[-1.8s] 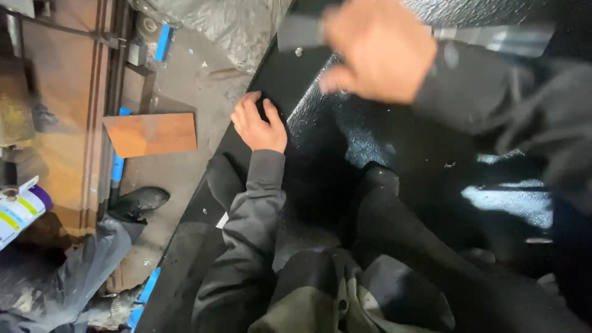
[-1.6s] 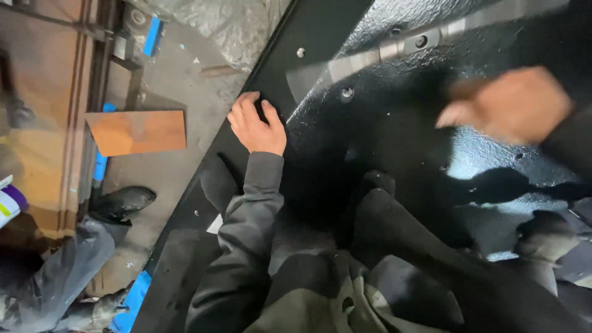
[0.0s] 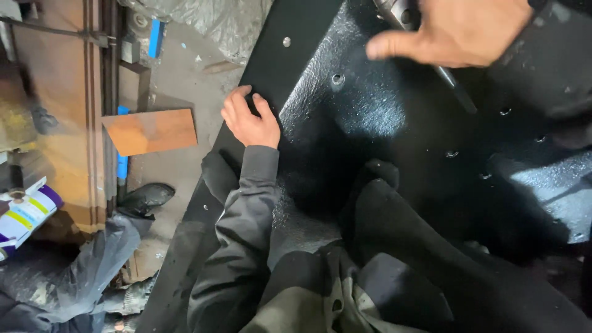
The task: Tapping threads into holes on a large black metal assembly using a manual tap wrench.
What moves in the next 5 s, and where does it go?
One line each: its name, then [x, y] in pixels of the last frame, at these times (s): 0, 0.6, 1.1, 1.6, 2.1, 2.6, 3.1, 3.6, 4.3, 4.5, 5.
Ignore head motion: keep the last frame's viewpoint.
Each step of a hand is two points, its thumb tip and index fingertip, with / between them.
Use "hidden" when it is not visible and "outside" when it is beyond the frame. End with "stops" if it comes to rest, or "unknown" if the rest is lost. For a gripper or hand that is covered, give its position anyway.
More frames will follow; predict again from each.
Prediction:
steel tap wrench with tap: [405, 15] [421, 22] [433, 27] outside [584, 144] [558, 159] [496, 174] [495, 166] [429, 125] [424, 125] [430, 150]
left hand: [256, 95]/[248, 87] [255, 97]/[247, 89] [260, 102]/[251, 91] [320, 1]/outside [368, 28]/[375, 17] [446, 178]/[478, 158] [374, 40]/[378, 12] [405, 71]/[404, 42] [452, 120]/[431, 127] [444, 121]/[419, 126] [461, 164]/[432, 149]

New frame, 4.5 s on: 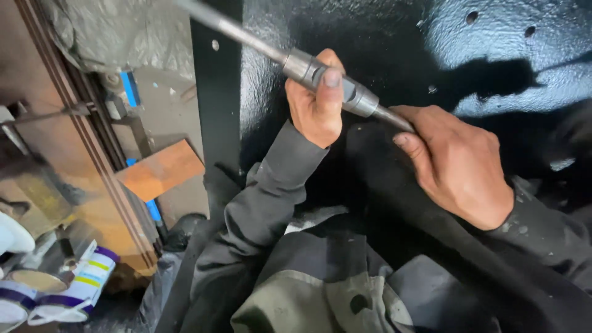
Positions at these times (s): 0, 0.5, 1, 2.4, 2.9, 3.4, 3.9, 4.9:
steel tap wrench with tap: [333, 85] [359, 113] [376, 121] [368, 118] [446, 145] [490, 173] [509, 159] [526, 142]
left hand: [341, 73]/[337, 89] [373, 118]/[352, 110] [395, 122]/[360, 121] [387, 147]/[362, 118] [434, 146]/[419, 146] [424, 167]/[422, 180] [437, 175]/[450, 143] [327, 66]/[305, 31]
right hand: [394, 138]/[394, 112] [357, 190]/[389, 176] [364, 177]/[398, 172] [348, 194]/[377, 182] [420, 168]/[426, 116] [454, 180]/[474, 162] [469, 170]/[497, 151] [500, 140]/[522, 130]

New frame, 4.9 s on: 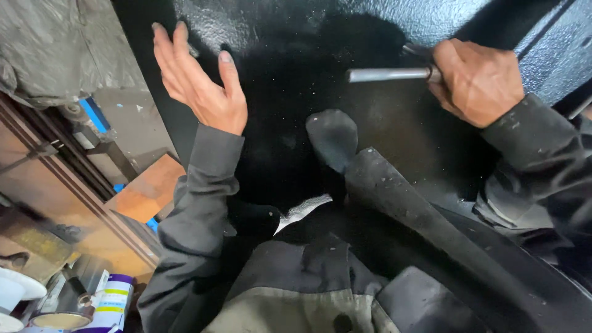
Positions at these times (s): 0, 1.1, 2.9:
steel tap wrench with tap: [455, 74] [447, 64] [443, 56]
left hand: [227, 56]/[184, 28] [253, 64]/[229, 36] [234, 56]/[230, 42]
right hand: [431, 79]/[446, 63] [419, 56]/[432, 54] [431, 38]/[462, 12]

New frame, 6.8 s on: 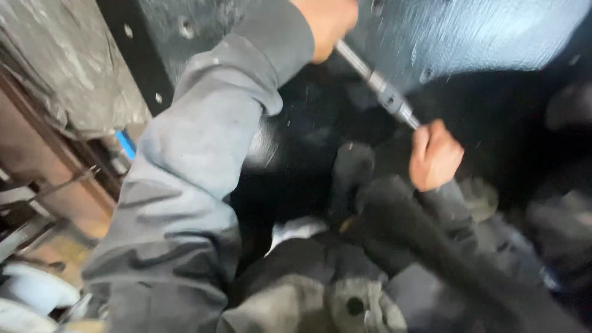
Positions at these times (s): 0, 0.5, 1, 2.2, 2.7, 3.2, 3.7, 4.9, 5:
steel tap wrench with tap: [388, 97] [405, 101] [412, 98] [417, 119] [405, 71] [418, 65] hidden [415, 68] [418, 66]
left hand: [332, 44]/[331, 35] [453, 143]/[453, 141] [395, 150]/[390, 157] [431, 139]/[437, 135] [262, 100]/[266, 98] [195, 80]/[173, 67] [191, 77]/[169, 66] stops
right hand: [429, 123]/[431, 128] [341, 68]/[349, 30] [464, 0]/[464, 2] unknown

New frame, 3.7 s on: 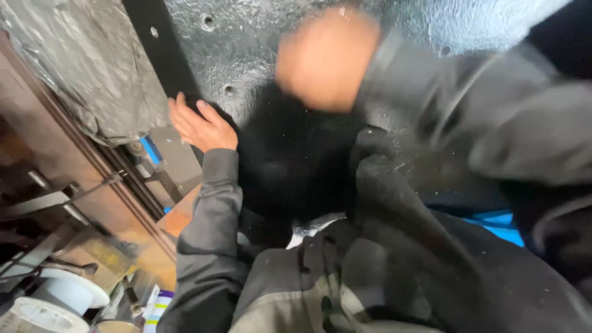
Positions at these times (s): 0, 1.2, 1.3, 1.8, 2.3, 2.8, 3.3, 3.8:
steel tap wrench with tap: hidden [411, 74] [413, 72] [427, 67] [484, 66] [483, 93] [479, 88] [444, 60]
left hand: [199, 100]/[178, 91] [198, 99]/[178, 89] [199, 98]/[178, 88] [198, 95]/[178, 85] [342, 123]/[346, 108] [353, 69]/[353, 66] [235, 82]/[200, 67] [238, 84]/[208, 70]
right hand: [298, 111]/[318, 100] [421, 70]/[403, 61] [436, 75]/[416, 58] [423, 81]/[409, 62] [452, 75]/[461, 71] [457, 98]/[466, 91] [462, 88]/[483, 79] [435, 69]/[440, 51]

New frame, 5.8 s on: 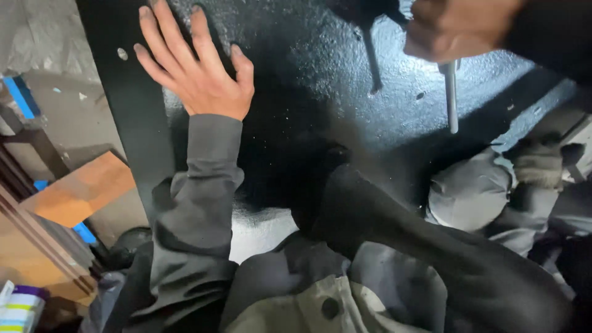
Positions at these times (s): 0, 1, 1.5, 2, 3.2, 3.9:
steel tap wrench with tap: [444, 30] [455, 25] [444, 44] [465, 23] [467, 14] [446, 22]
left hand: [238, 42]/[195, 7] [234, 36]/[195, 2] [237, 43]/[200, 13] [229, 47]/[188, 12] [227, 41]/[183, 4] [220, 49]/[176, 11]
right hand: [458, 51]/[450, 48] [448, 53]/[447, 29] [432, 23]/[444, 10] [456, 44]/[480, 27] unknown

